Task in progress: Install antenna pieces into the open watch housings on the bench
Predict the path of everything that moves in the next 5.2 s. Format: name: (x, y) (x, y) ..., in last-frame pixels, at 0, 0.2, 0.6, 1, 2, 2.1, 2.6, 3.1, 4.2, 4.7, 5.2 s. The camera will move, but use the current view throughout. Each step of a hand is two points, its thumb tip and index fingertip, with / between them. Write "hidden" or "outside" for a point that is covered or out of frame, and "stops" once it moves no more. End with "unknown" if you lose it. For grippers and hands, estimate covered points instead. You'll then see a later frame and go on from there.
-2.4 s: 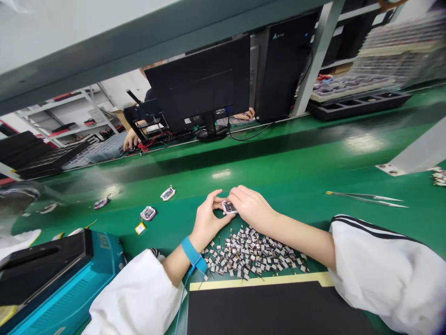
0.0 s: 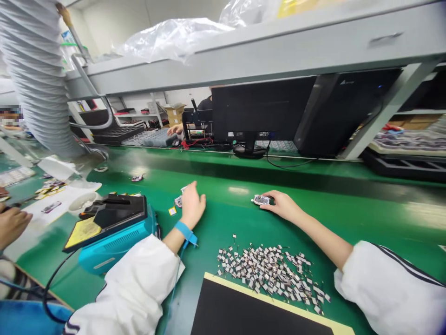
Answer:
white open watch housing: (185, 190) (188, 188) (214, 194) (246, 216) (255, 232) (255, 234) (250, 235) (250, 236) (250, 234) (256, 235) (261, 233)
black pry tool: hidden hidden hidden hidden (273, 229) (274, 229) (277, 231) (277, 231) (280, 219) (280, 222) (274, 221)
left hand: (209, 194)/(203, 183) (192, 188)/(186, 184) (216, 197)/(213, 192) (249, 222)/(248, 211) (258, 225)/(262, 228) (259, 227)/(263, 228) (259, 229)/(264, 228) (262, 229)/(265, 231) (263, 228)/(266, 231) (263, 228)/(262, 231) (262, 226)/(257, 232)
right hand: (261, 205)/(262, 198) (267, 197)/(269, 193) (249, 210)/(246, 204) (250, 228)/(245, 225) (262, 234)/(258, 221) (262, 235)/(258, 222) (264, 233)/(261, 223) (263, 233)/(261, 226) (274, 218)/(266, 213) (277, 222)/(273, 223) (271, 220)/(272, 226)

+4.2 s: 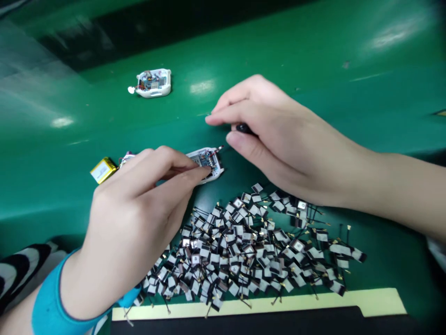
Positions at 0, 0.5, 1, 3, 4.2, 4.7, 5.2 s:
black pry tool: (242, 128) (243, 146) (226, 157) hidden hidden hidden hidden
left hand: (200, 179)/(212, 175) (200, 179)/(205, 179) (194, 178)/(196, 182) unknown
right hand: (224, 136)/(207, 125) (232, 149)/(220, 156) unknown

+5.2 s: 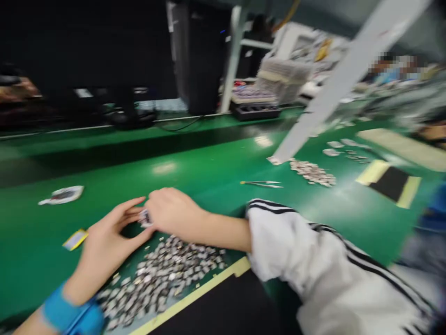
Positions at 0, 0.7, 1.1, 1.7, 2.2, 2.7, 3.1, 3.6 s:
white open watch housing: (145, 218) (139, 224) (146, 226) (143, 233) (68, 200) (51, 205) stops
purple-edged open watch housing with yellow battery: hidden (86, 245) (86, 245) (86, 245) (86, 245) (88, 245) (96, 239) (94, 238)
black pry tool: hidden (166, 211) hidden hidden hidden hidden hidden (264, 201)
left hand: (160, 221)/(148, 199) (156, 232)/(145, 203) (158, 233)/(147, 204) (160, 237)/(152, 207) (87, 197)/(70, 185) (112, 247)/(101, 230) (109, 244)/(106, 222) (113, 242)/(104, 229)
right hand: (149, 216)/(152, 218) (150, 216)/(154, 216) (152, 217)/(155, 216) (147, 225)/(152, 223) (158, 197)/(156, 198) (216, 165)/(217, 161) (272, 180)/(271, 176) (263, 183)/(263, 176)

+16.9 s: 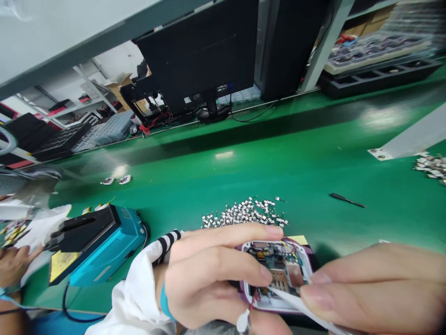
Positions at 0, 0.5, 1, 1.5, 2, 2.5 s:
purple-edged open watch housing with yellow battery: (276, 273) (218, 173) (187, 168) (190, 169) (183, 169) (183, 169)
left hand: outside/(271, 279) (223, 180)/(218, 179) (190, 169)/(188, 163) (191, 173)/(188, 166) (175, 176)/(172, 173) unknown

